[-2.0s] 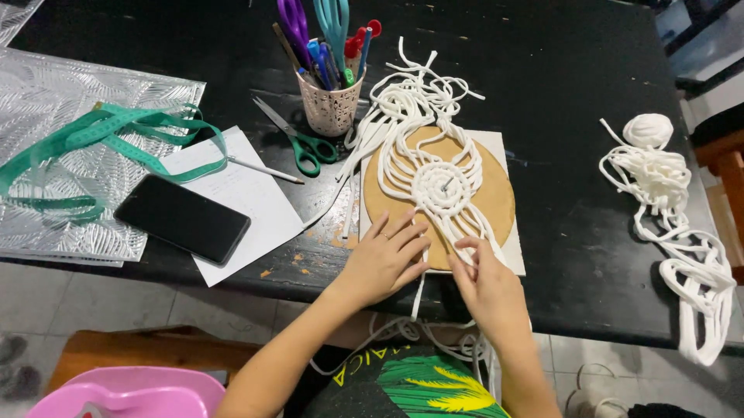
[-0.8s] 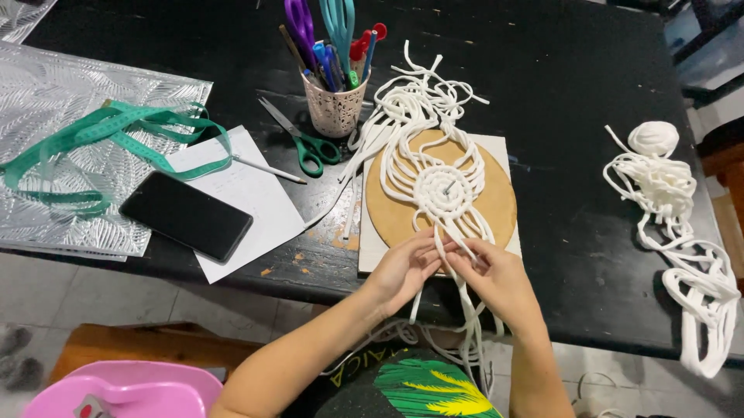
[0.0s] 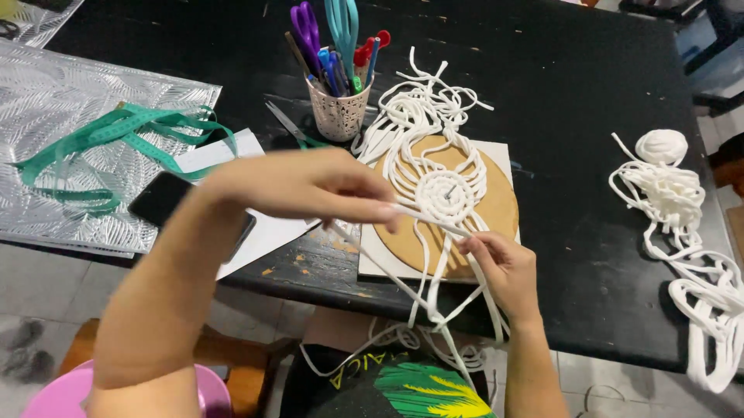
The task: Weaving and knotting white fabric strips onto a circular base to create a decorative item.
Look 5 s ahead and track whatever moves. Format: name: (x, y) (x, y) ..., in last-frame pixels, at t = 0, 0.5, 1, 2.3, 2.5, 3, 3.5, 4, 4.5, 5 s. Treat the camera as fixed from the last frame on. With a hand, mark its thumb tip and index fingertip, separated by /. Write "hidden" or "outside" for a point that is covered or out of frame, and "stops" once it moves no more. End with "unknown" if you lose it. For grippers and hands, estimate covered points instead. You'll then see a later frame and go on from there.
left hand: (391, 213)/(391, 238) (321, 7)/(302, 41) (444, 238)/(444, 231) (454, 245)/(448, 220) (419, 219)/(421, 211) (430, 232)/(425, 220) (416, 221)/(413, 218) (404, 224)/(401, 224) (401, 234)/(391, 230) (456, 226)/(457, 220)
right hand: (471, 241)/(462, 246) (468, 243)/(464, 240) (455, 252)/(459, 240) (463, 225)/(456, 231) (465, 233)/(467, 223) (446, 238)/(454, 222) (443, 227)/(447, 223) (442, 220)/(452, 223) (436, 220)/(443, 220) (463, 221)/(456, 221)

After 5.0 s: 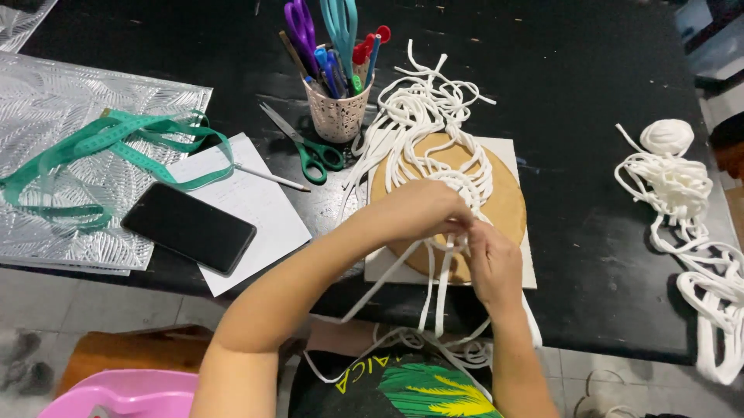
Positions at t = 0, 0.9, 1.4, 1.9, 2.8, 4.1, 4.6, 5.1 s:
left hand: (461, 230)/(462, 223) (442, 225)/(443, 213) (448, 244)/(440, 238) (329, 330)/(307, 340) (407, 227)/(400, 224) (429, 223)/(427, 218) (435, 223)/(430, 219) (429, 234)/(423, 227)
right hand: (468, 224)/(460, 223) (454, 230)/(457, 229) (456, 221)/(460, 226) (463, 229)/(461, 234) (457, 233)/(458, 225) (440, 229)/(448, 230) (441, 234)/(447, 236) (445, 233)/(447, 226)

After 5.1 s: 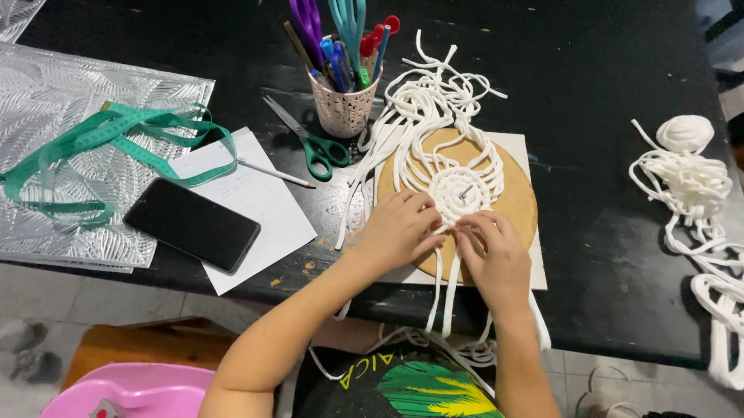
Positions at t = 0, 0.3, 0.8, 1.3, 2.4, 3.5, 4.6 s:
left hand: (438, 235)/(432, 227) (438, 231)/(431, 228) (450, 229)/(452, 215) (468, 283)/(443, 259) (460, 222)/(462, 210) (458, 254)/(464, 228) (432, 232)/(431, 223)
right hand: (455, 234)/(458, 227) (454, 225)/(461, 226) (459, 226)/(467, 228) (465, 235)/(481, 223) (478, 233)/(481, 227) (470, 240)/(470, 238) (476, 243)/(479, 241)

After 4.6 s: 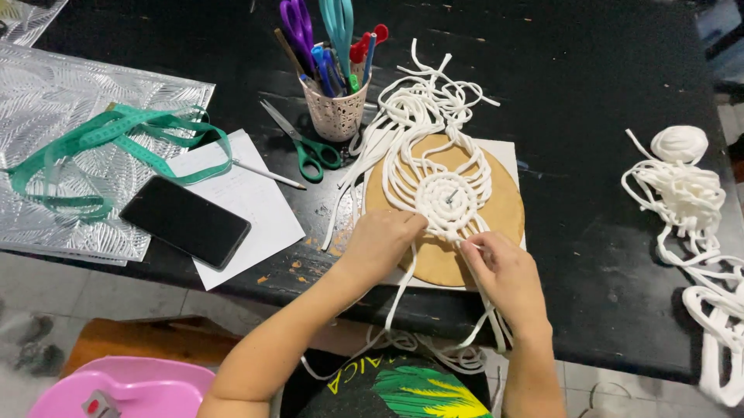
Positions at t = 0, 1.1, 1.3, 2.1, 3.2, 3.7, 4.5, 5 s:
left hand: (420, 235)/(420, 225) (419, 237)/(413, 237) (422, 244)/(415, 244) (450, 233)/(453, 226) (448, 258)/(444, 249) (392, 327)/(368, 334) (438, 236)/(426, 237) (420, 253)/(410, 253)
right hand: (462, 246)/(466, 245) (448, 234)/(451, 230) (444, 233)/(450, 229) (459, 235)/(471, 223) (456, 234)/(456, 233) (456, 237)/(453, 239) (454, 242)/(457, 231) (455, 232)/(462, 234)

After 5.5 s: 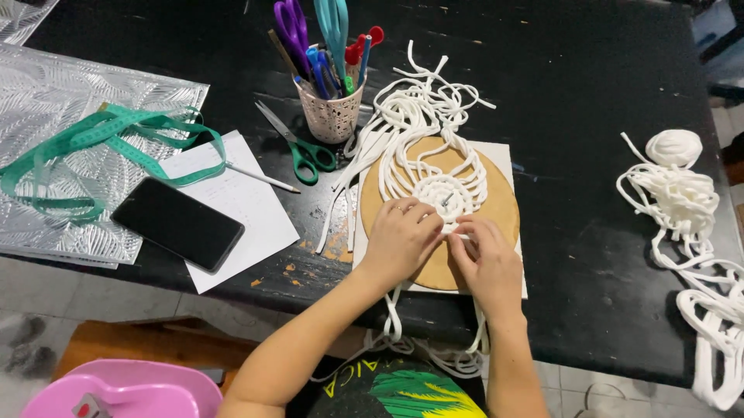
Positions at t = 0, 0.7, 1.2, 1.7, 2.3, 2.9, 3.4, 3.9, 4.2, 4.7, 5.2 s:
left hand: (443, 235)/(436, 227) (469, 289)/(482, 265) (426, 189)/(431, 190) (454, 244)/(447, 237) (456, 264)/(460, 237) (374, 342)/(371, 309) (427, 244)/(420, 243) (432, 245)/(435, 244) (427, 252)/(427, 257) (391, 327)/(400, 322) (457, 236)/(461, 229)
right hand: (451, 234)/(457, 234) (455, 251)/(461, 252) (472, 243)/(462, 249) (478, 236)/(472, 230) (461, 244)/(460, 247) (467, 240)/(464, 248) (468, 250)/(472, 240) (456, 245)/(457, 237) (450, 240)/(454, 236) (454, 238)/(459, 239) (464, 242)/(478, 227)

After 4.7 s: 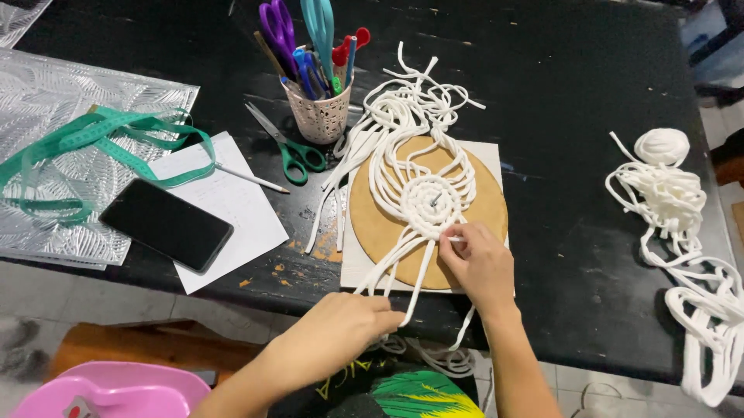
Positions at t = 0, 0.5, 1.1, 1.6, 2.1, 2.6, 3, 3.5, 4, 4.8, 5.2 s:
left hand: (379, 327)/(388, 322) (446, 236)/(450, 230) (446, 248)/(439, 244) (427, 340)/(415, 344) (451, 262)/(443, 240) (425, 248)/(418, 244) (431, 262)/(424, 259) (430, 245)/(423, 234) (432, 238)/(427, 235) (435, 265)/(421, 248) (420, 283)/(406, 280)
right hand: (443, 238)/(448, 239) (452, 242)/(467, 227) (450, 243)/(449, 244) (458, 235)/(460, 241) (450, 234)/(447, 239) (449, 245)/(452, 235) (445, 236)/(447, 230) (447, 242)/(456, 239) (435, 241)/(443, 243) (446, 240)/(448, 230) (444, 234)/(453, 231)

